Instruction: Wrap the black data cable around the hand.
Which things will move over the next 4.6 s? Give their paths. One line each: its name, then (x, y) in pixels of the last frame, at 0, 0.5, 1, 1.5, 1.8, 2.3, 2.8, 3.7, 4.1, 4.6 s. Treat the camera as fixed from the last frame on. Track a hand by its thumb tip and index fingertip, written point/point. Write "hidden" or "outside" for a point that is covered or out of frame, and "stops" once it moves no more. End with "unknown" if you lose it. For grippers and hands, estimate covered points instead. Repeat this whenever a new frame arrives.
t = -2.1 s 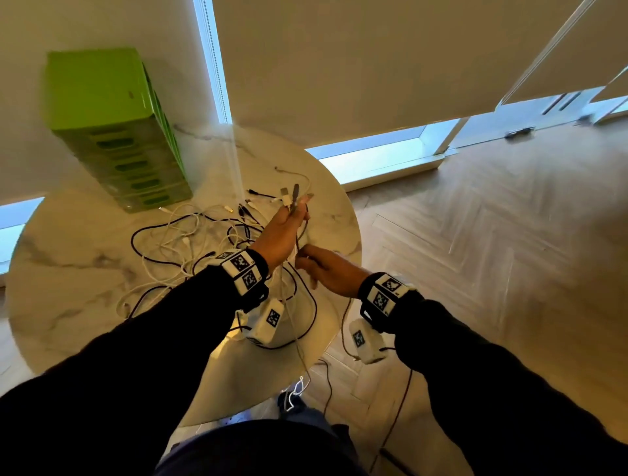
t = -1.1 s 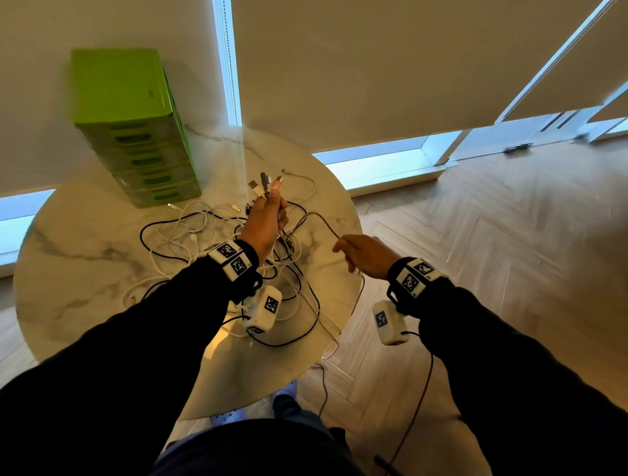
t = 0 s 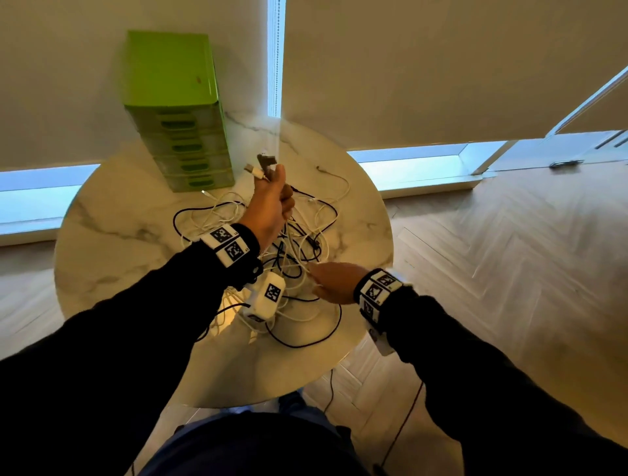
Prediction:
bundle of data cables: (268, 179) (254, 172) (256, 183) (251, 180) (257, 179) (237, 175) (245, 168) (178, 120) (248, 178) (202, 145)
white data cable: hidden (300, 206) (295, 208) (286, 167) (271, 201) (277, 211) (293, 204) (259, 201) (264, 195) (254, 185)
left hand: (279, 168)/(278, 181) (259, 167)/(264, 177) (260, 188)/(266, 189) (268, 187)/(262, 184) (274, 175)/(278, 180) (240, 164)/(259, 182) (248, 164)/(258, 192) (181, 113)/(202, 133) (254, 172)/(266, 193) (202, 136)/(208, 132)
right hand: (313, 286)/(310, 273) (302, 225)/(315, 237) (298, 222)/(305, 220) (290, 175)/(293, 177) (275, 204)/(277, 205) (293, 218)/(297, 232) (294, 195)/(301, 210) (302, 213)/(314, 230) (265, 201)/(272, 213) (276, 201)/(283, 218)

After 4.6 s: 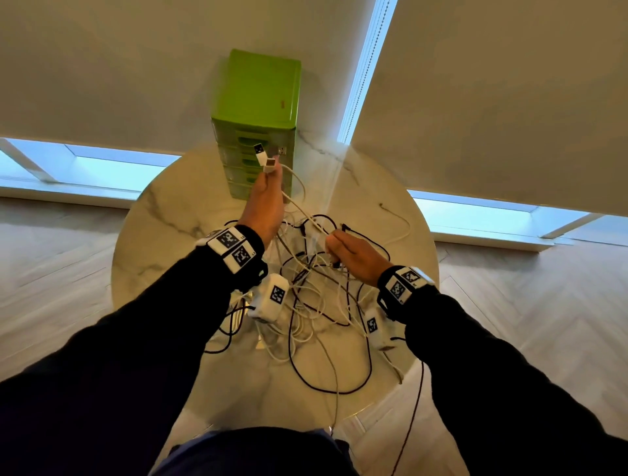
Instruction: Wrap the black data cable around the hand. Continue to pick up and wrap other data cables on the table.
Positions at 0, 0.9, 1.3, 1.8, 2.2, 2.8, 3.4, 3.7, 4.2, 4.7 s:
bundle of data cables: (270, 169) (271, 167) (301, 209) (326, 230) (309, 199) (314, 222) (321, 221) (291, 193) (321, 213) (362, 238)
white data cable: (310, 217) (314, 224) (335, 244) (333, 255) (328, 239) (339, 233) (327, 247) (311, 240) (337, 223) (405, 280)
left hand: (273, 162)/(279, 156) (275, 159)/(289, 156) (305, 209)/(304, 215) (329, 232)/(326, 243) (316, 198)/(318, 211) (325, 228)/(321, 230) (325, 225)/(325, 222) (299, 195)/(298, 199) (327, 220)/(323, 211) (378, 244)/(362, 243)
right hand: (327, 236)/(330, 255) (343, 269)/(346, 266) (349, 246)/(353, 261) (333, 254)/(347, 266) (336, 273)/(346, 275) (338, 245)/(332, 244) (325, 251)/(330, 247) (328, 280)/(342, 280) (341, 225)/(345, 220) (406, 316)/(398, 318)

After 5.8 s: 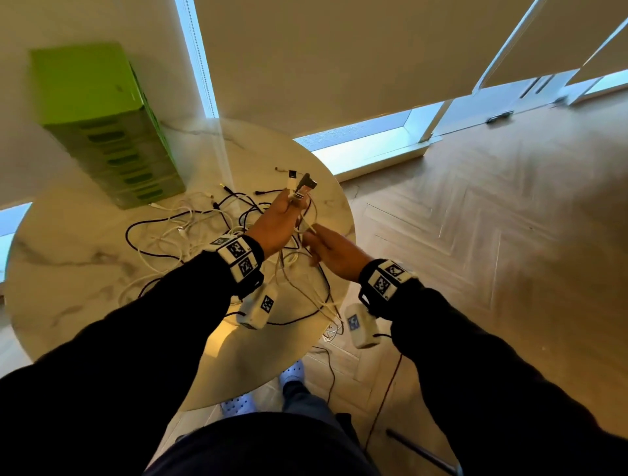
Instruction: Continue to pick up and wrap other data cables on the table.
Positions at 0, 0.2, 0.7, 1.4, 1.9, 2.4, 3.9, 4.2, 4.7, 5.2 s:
bundle of data cables: (298, 196) (270, 188) (287, 195) (272, 187) (269, 216) (330, 216) (216, 188) (215, 189) (211, 195) (189, 199)
white data cable: (312, 232) (344, 222) (296, 237) hidden hidden hidden hidden hidden hidden hidden
black data cable: hidden hidden hidden hidden hidden hidden (250, 201) (252, 212) (256, 175) (224, 177)
left hand: (305, 191)/(307, 204) (276, 183)/(285, 195) (293, 187)/(300, 207) (280, 167)/(289, 184) (263, 153)/(270, 173) (310, 162)/(319, 185) (235, 196)/(225, 195) (236, 196)/(225, 196) (230, 205)/(226, 199) (217, 203)/(205, 197)
right hand: (304, 234)/(304, 245) (346, 234)/(346, 246) (284, 239)/(284, 240) (268, 291)/(266, 251) (340, 255)/(359, 266) (358, 304)/(365, 283) (257, 200)/(263, 202) (253, 210)/(260, 208) (262, 181)/(260, 180) (239, 182)/(238, 182)

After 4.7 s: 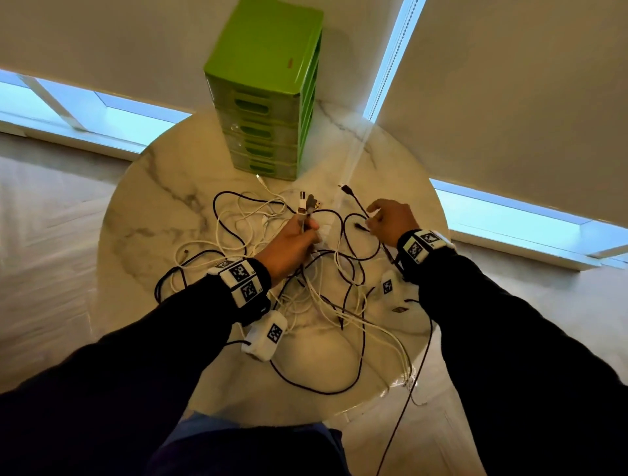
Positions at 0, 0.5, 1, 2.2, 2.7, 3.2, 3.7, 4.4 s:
bundle of data cables: (304, 216) (278, 212) (277, 211) (272, 176) (268, 179) (280, 203) (227, 172) (255, 188)
black data cable: (365, 213) (326, 210) (290, 242) (287, 237) (324, 229) (288, 239) (292, 245) (310, 218)
left hand: (315, 236)/(315, 229) (302, 230)/(294, 220) (275, 204)/(284, 224) (274, 171)/(298, 176) (281, 180)/(291, 190) (299, 202)/(298, 224) (238, 159)/(241, 176) (270, 186)/(277, 189)
right hand: (368, 222)/(366, 219) (338, 223)/(336, 223) (296, 252)/(297, 258) (289, 253)/(291, 271) (343, 237)/(349, 255) (288, 228)/(280, 241) (314, 264)/(316, 286) (322, 223)/(323, 245)

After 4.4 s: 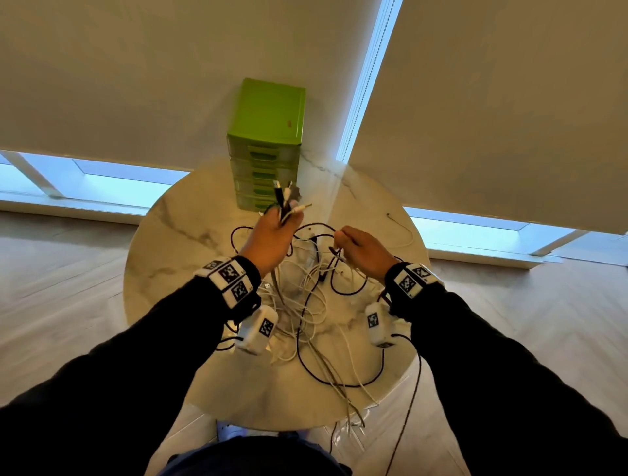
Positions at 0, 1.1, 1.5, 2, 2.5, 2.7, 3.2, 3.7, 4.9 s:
bundle of data cables: (286, 210) (293, 213) (351, 224) (417, 259) (452, 304) (468, 322) (440, 277) (423, 267) (413, 272)
black data cable: (329, 229) (335, 243) (364, 243) (445, 281) (463, 372) (458, 406) (475, 341) (421, 310) (429, 303)
left hand: (299, 206)/(301, 210) (304, 209)/(304, 214) (366, 225)/(360, 223) (434, 266)/(430, 263) (463, 310)/(465, 310) (481, 330)/(484, 327) (453, 276)/(457, 293) (432, 262)/(434, 281) (426, 251)/(418, 253)
right hand: (336, 233)/(338, 250) (339, 246)/(344, 253) (352, 300)/(350, 285) (422, 299)/(414, 313) (451, 392)/(471, 351) (439, 379)/(449, 341) (476, 375)/(484, 394) (420, 316)/(417, 326) (436, 322)/(444, 341)

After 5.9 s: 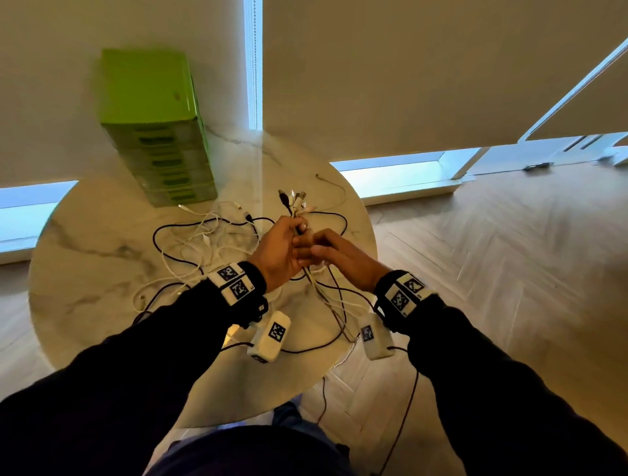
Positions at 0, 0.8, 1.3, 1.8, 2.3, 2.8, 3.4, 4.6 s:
bundle of data cables: (299, 231) (301, 226) (299, 223) (269, 228) (219, 234) (211, 232) (208, 240) (226, 242)
second black data cable: hidden hidden hidden (285, 224) (285, 224) (285, 224) (272, 221) (234, 220)
left hand: (302, 223)/(302, 231) (301, 215)/(314, 233) (302, 214)/(314, 236) (270, 210)/(269, 221) (218, 219)/(216, 224) (224, 235)/(214, 233) (225, 247)/(212, 244) (243, 237)/(247, 243)
right hand: (309, 246)/(309, 248) (313, 195)/(317, 184) (303, 201)/(296, 187) (285, 258)/(288, 285) (255, 279)/(259, 288) (271, 253)/(280, 260) (258, 255)/(266, 255) (259, 228)/(261, 233)

